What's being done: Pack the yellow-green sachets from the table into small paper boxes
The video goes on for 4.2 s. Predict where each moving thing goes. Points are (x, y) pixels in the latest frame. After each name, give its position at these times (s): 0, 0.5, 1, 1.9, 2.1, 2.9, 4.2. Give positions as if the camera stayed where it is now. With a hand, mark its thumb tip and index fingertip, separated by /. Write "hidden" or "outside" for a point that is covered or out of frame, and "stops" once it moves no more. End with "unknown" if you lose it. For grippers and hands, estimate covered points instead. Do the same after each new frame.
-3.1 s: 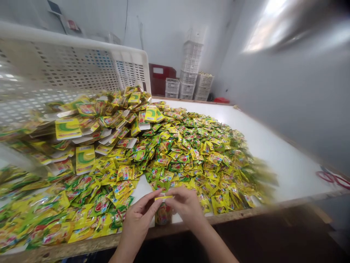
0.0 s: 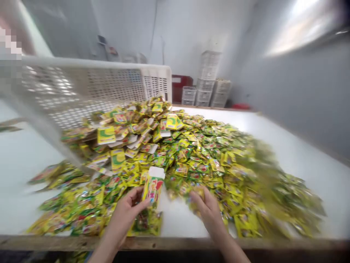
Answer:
small yellow paper box: (153, 187) (185, 212) (183, 214) (181, 217) (183, 216) (178, 218) hidden
bunch of yellow-green sachets: (196, 196) (191, 195) (189, 201) hidden hidden hidden hidden
left hand: (149, 197)/(148, 188) (189, 207)/(190, 198) (186, 212)/(188, 199) (186, 213)/(187, 201) (180, 210)/(183, 200) (177, 204)/(179, 198) (160, 190)/(160, 185)
right hand: (193, 192)/(193, 198) (190, 195)/(190, 192) (188, 203)/(188, 201) (183, 211)/(185, 216) (192, 206)/(190, 204) (181, 203)/(181, 200) (177, 173)/(179, 174)

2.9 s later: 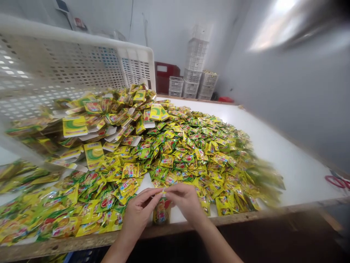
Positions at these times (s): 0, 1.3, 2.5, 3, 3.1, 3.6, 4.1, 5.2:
small yellow paper box: hidden hidden (58, 178) (167, 194) (167, 195) (168, 199) (167, 207) (168, 209)
bunch of yellow-green sachets: hidden (159, 174) hidden (186, 179) (180, 183) (172, 186) hidden hidden
left hand: (161, 195)/(163, 189) (143, 183)/(143, 179) (62, 176)/(70, 169) (169, 198)/(166, 181) (174, 193)/(173, 184) (180, 197)/(177, 185) (165, 200)/(169, 193) (167, 205)/(169, 195)
right hand: (165, 194)/(165, 192) (161, 165)/(163, 166) unknown

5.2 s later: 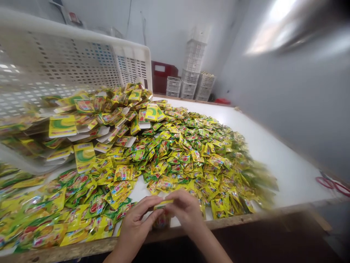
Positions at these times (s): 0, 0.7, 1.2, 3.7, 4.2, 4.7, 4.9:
small yellow paper box: (162, 214) (107, 214) hidden hidden hidden hidden hidden
small yellow paper box: (85, 157) (85, 157) (85, 157) (93, 153) (110, 167) (164, 209) (163, 209)
bunch of yellow-green sachets: hidden (168, 183) (160, 194) hidden (173, 195) (168, 189) (165, 192)
left hand: (161, 210)/(164, 199) (128, 204)/(127, 193) unknown
right hand: (168, 206)/(167, 199) (168, 183)/(167, 180) (165, 200)/(164, 191) unknown

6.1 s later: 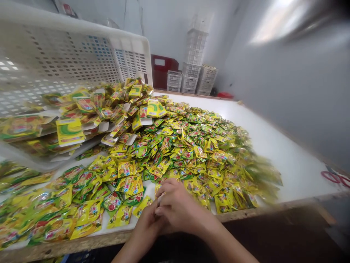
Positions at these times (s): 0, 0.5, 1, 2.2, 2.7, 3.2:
bunch of yellow-green sachets: hidden hidden hidden hidden (161, 169) (164, 177)
left hand: (171, 211)/(174, 203) (173, 209)/(175, 203) (161, 203)/(167, 196) (165, 205)/(168, 198) unknown
right hand: (159, 209)/(160, 212) (170, 200)/(169, 201) (178, 200)/(174, 198) (173, 200)/(170, 197) (160, 171)/(160, 163) (166, 175)/(166, 176)

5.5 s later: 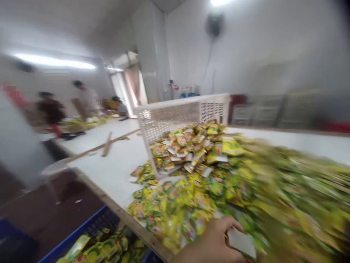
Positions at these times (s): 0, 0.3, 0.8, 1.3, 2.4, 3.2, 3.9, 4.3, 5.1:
small yellow paper box: (240, 245) outside outside outside outside outside outside outside outside
left hand: (241, 252)/(239, 227) outside/(270, 251) outside outside (259, 258)/(259, 249) outside outside/(259, 254) outside/(258, 250) outside/(255, 247)

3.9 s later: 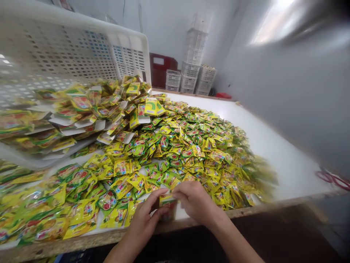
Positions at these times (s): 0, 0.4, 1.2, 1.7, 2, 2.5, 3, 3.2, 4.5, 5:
right hand: (176, 193)/(173, 198) (175, 195)/(173, 198) (169, 197)/(169, 201) (175, 197)/(171, 198) (173, 188)/(171, 194) (167, 188)/(168, 193) (175, 190)/(174, 192) (176, 192)/(174, 194) (174, 197)/(176, 186) (178, 194)/(182, 196)

